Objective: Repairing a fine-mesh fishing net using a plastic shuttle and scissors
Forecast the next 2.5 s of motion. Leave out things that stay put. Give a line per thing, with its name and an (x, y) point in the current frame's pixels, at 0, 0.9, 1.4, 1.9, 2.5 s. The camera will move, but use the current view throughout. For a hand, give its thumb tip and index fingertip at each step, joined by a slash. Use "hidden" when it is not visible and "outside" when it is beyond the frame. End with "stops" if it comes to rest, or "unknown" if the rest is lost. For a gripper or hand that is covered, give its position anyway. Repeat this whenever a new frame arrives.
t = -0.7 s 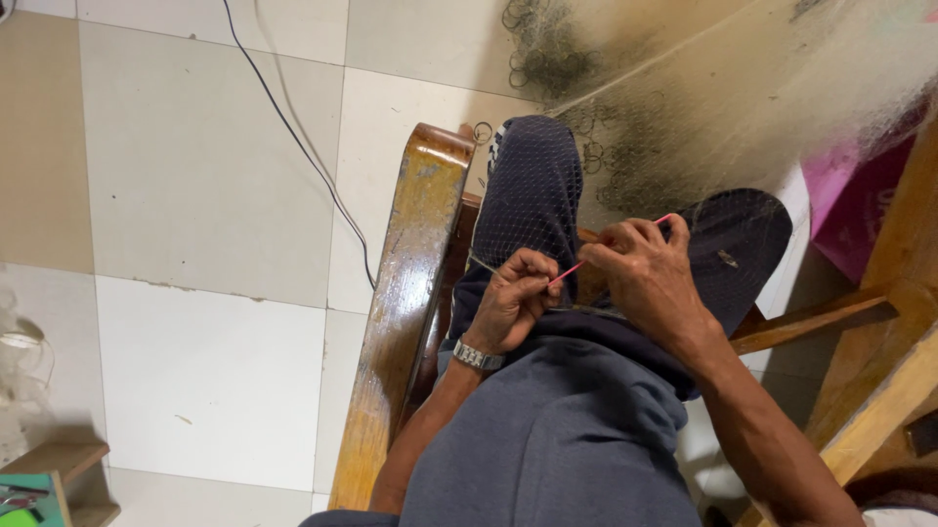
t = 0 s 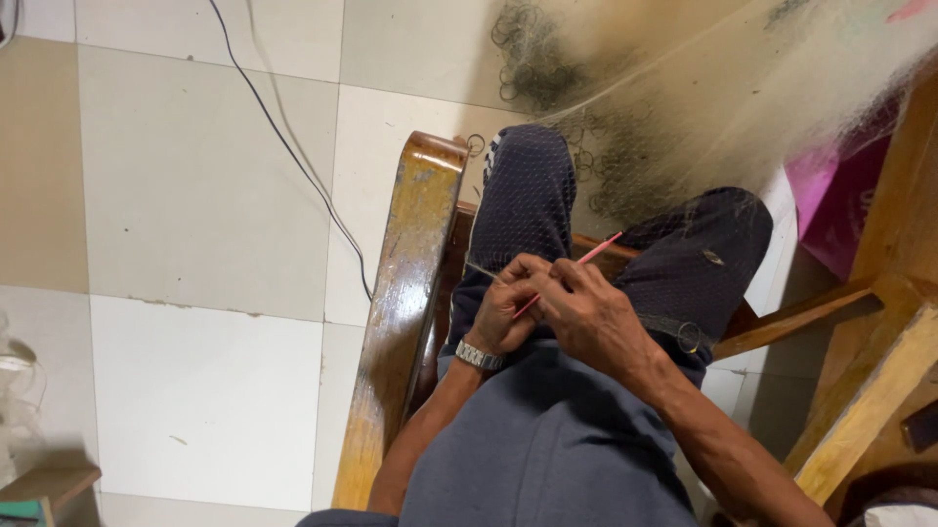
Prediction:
pink plastic netting shuttle: (569, 272) (717, 312) (694, 230) (624, 241) (620, 247)
fine-mesh fishing net: (667, 146) (673, 145) (673, 139) (684, 138) (687, 137)
left hand: (541, 282)/(540, 272) (531, 275)/(530, 273) (538, 268)/(535, 274) (513, 253)/(515, 260) (541, 231)/(565, 230)
right hand: (543, 293)/(532, 276) (735, 367)/(685, 320) (695, 219)/(694, 216) (620, 244)/(617, 236) (594, 234)/(587, 239)

